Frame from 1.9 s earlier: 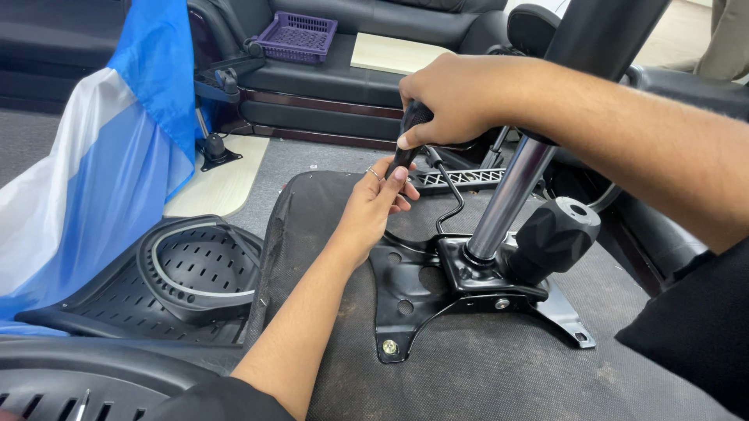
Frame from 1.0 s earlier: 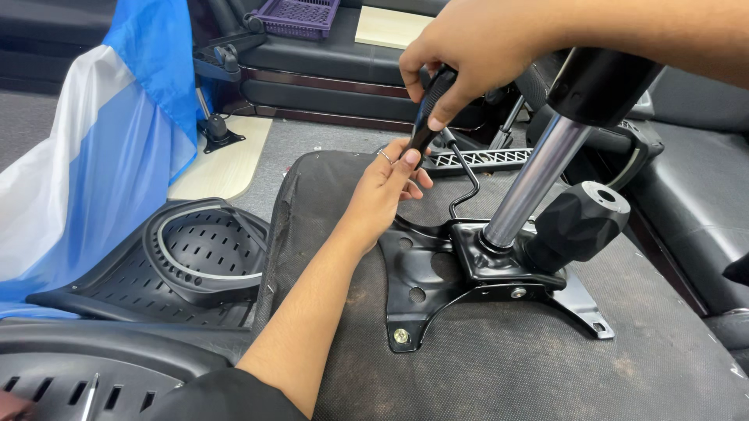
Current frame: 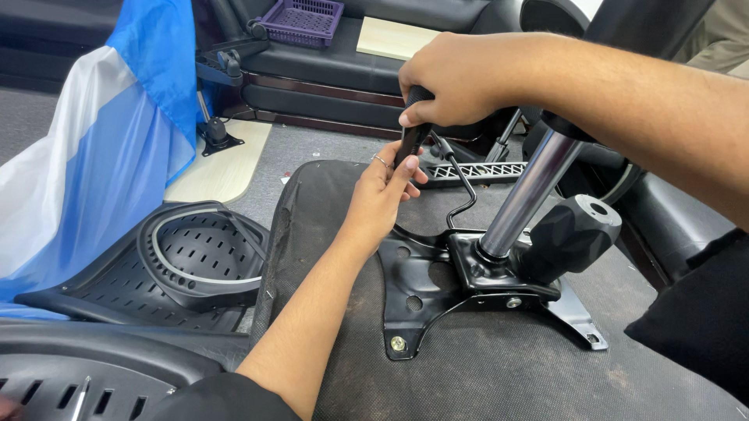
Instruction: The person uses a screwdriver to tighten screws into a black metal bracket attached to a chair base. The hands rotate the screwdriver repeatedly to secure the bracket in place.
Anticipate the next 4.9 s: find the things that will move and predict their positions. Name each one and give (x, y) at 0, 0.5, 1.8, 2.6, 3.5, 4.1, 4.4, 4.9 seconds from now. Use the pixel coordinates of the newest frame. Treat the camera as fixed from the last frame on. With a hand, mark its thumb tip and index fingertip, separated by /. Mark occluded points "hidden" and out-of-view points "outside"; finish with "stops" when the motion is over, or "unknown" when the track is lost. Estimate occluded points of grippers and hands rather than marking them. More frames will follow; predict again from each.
black-handled screwdriver: (412, 136) (421, 136) (419, 134) (414, 150) (391, 146) (419, 142) (428, 140) (438, 144)
left hand: (416, 158)/(423, 152) (416, 157)/(428, 153) (403, 151)/(426, 152) (388, 237)/(390, 218) (379, 226)/(385, 219) (381, 228)/(386, 214) (404, 210)/(399, 193) (418, 188)/(420, 182)
right hand: (409, 123)/(421, 102) (411, 121)/(439, 102) (420, 129)/(424, 108) (403, 124)/(431, 119) (385, 140)/(373, 83) (397, 116)/(433, 66) (418, 121)/(451, 71) (438, 123)/(452, 94)

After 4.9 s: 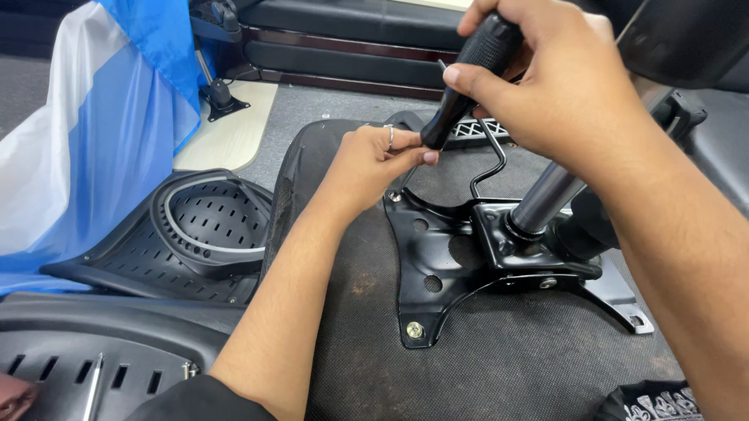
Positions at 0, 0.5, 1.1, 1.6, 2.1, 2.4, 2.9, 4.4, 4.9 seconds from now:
black-handled screwdriver: (454, 103) (446, 117) (454, 108) (448, 105) (458, 123) (451, 113) (441, 118) (460, 123) (464, 137)
left hand: (431, 157)/(434, 149) (437, 160)/(437, 124) (434, 158)/(443, 127) (445, 155)/(454, 128) (442, 173)/(453, 146) (445, 170)/(450, 158) (437, 161)/(436, 139) (442, 157)/(456, 164) (465, 171)/(466, 155)
right hand: (454, 76)/(473, 36) (437, 82)/(489, 45) (443, 108)/(466, 52) (425, 107)/(468, 41) (440, 140)/(456, 89) (427, 119)/(466, 78) (441, 137)/(440, 59) (453, 142)/(483, 94) (456, 113)/(534, 114)

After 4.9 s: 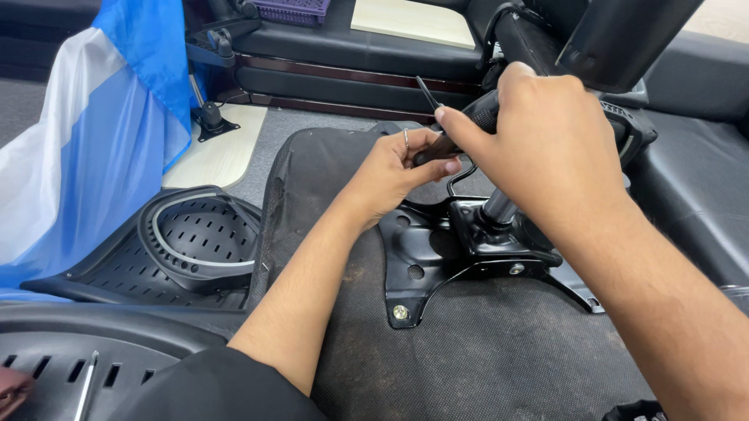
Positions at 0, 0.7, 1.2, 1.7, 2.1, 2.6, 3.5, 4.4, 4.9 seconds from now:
black-handled screwdriver: (454, 136) (454, 134) (445, 126) (429, 122) (440, 122) (452, 143) (440, 131) (422, 130) (439, 136)
left hand: (455, 167)/(456, 155) (452, 165)/(456, 157) (448, 166)/(448, 166) (442, 155)/(438, 163) (440, 151)/(445, 156) (452, 172)/(444, 178) (454, 166)/(438, 168) (442, 151)/(432, 159) (451, 157)/(435, 161)
right hand: (446, 113)/(512, 114) (444, 138)/(469, 104) (423, 139)/(460, 92) (442, 136)/(425, 84) (429, 114)/(474, 87) (442, 63)/(447, 101) (426, 55)/(421, 92) (426, 44)/(421, 100) (412, 56)/(435, 107)

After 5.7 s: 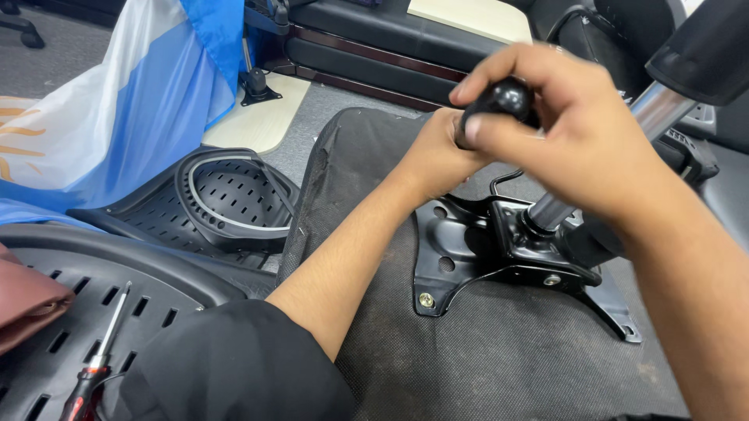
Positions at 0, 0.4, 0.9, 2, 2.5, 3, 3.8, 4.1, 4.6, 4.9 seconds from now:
black-handled screwdriver: (485, 117) (481, 114) (489, 120) (517, 119) (501, 119) (491, 111) (497, 116) (497, 116) stops
small metal screw: hidden hidden hidden (439, 183) (421, 184) stops
left hand: (503, 154)/(490, 155) (496, 147)/(489, 150) (497, 141)/(483, 151) (471, 129)/(477, 120) (411, 186)/(420, 175) stops
right hand: (480, 121)/(470, 96) (456, 125)/(484, 87) (456, 103)/(508, 77) (524, 91)/(575, 61) (503, 110)/(527, 47) (481, 71)/(533, 58) (493, 97)/(523, 50) (489, 79)/(540, 41) (511, 110)/(530, 49) (484, 98)/(530, 66)

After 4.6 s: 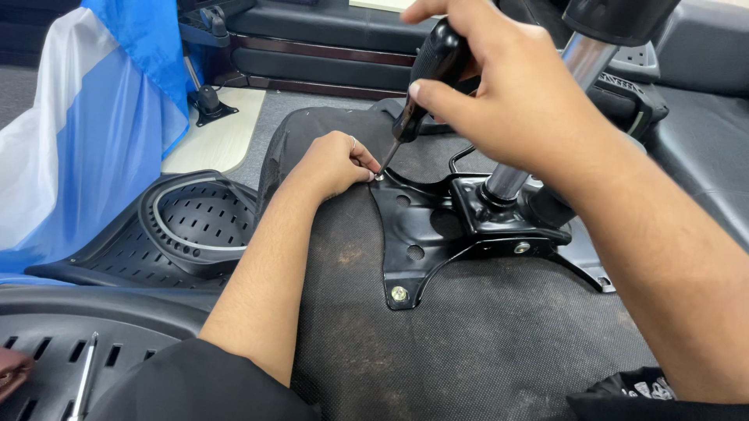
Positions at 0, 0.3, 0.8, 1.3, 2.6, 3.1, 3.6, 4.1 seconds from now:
black-handled screwdriver: (419, 98) (415, 102) (419, 99) (418, 98) (414, 94) (409, 88) (408, 83) (413, 91)
left hand: (369, 179)/(375, 169) (369, 182)/(374, 171) (372, 182)/(375, 170) (369, 183)/(374, 171) (406, 146)/(397, 134) (403, 143)/(395, 141) (400, 142)/(395, 137) (404, 145)/(403, 138)
right hand: (422, 92)/(426, 27) (393, 84)/(427, 44) (419, 87)/outside (402, 74)/(435, 33) (402, 53)/(446, 8) (424, 72)/outside (414, 59)/outside (410, 53)/(444, 4)

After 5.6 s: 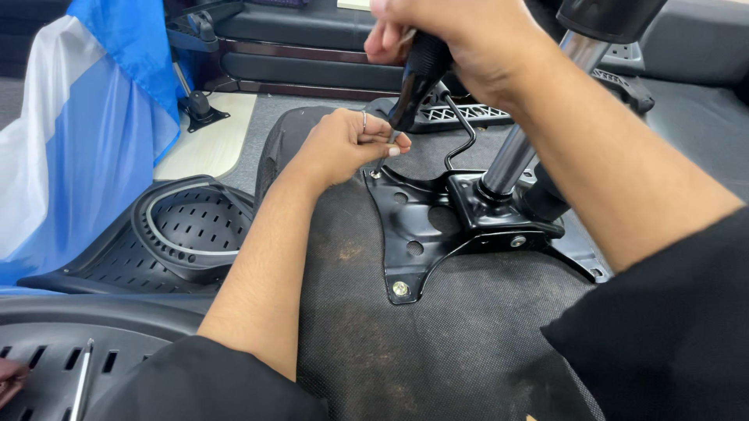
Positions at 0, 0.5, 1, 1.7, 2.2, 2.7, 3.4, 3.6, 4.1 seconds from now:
black-handled screwdriver: (411, 96) (391, 85) (393, 86) (383, 81) (385, 83) (381, 78) (376, 62) (375, 57) (382, 63)
small metal screw: (376, 174) (376, 177) (376, 176) (370, 176) (369, 170) (374, 155) (380, 153) (374, 147) (372, 141)
left hand: (396, 152)/(402, 142) (389, 145)/(396, 136) (392, 144)/(393, 131) (388, 143)/(395, 135) (389, 148)/(397, 139) (386, 148)/(395, 136) (390, 105)/(383, 81) (387, 96)/(387, 81) (388, 100)/(397, 88)
right hand: (395, 3)/(394, 31) outside/(384, 3) outside outside outside outside/(366, 11) outside/(380, 4) outside outside

